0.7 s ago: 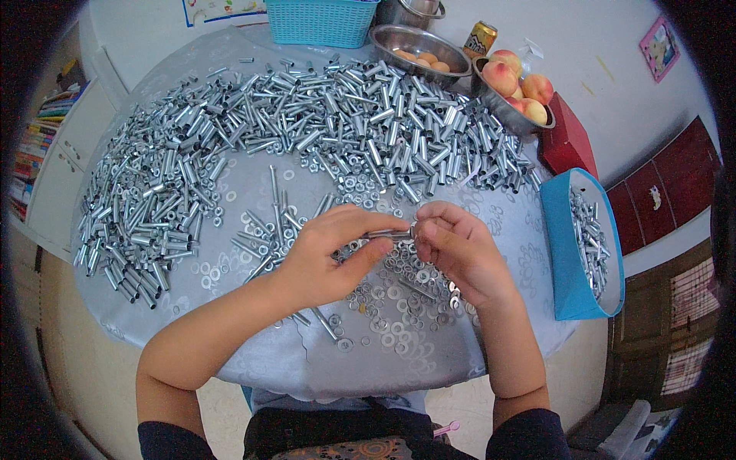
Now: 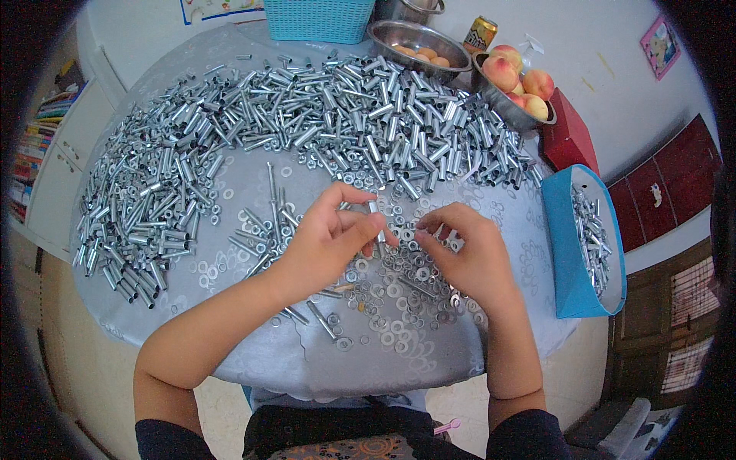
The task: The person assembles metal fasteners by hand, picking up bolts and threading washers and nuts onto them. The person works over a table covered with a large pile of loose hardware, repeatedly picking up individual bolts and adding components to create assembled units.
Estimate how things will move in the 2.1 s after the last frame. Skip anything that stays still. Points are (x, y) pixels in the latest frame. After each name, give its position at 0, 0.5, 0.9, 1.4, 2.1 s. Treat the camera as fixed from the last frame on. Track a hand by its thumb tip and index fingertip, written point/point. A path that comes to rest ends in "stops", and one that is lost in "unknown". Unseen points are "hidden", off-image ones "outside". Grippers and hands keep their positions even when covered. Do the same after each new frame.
small metal washer: hidden hidden hidden (406, 240) (407, 224)
left hand: (379, 221)/(375, 202) (374, 206)/(366, 212) stops
right hand: (424, 240)/(426, 226) (429, 271)/(428, 251) (420, 252)/(420, 235) (412, 249)/(415, 233) (413, 238)/(414, 219)

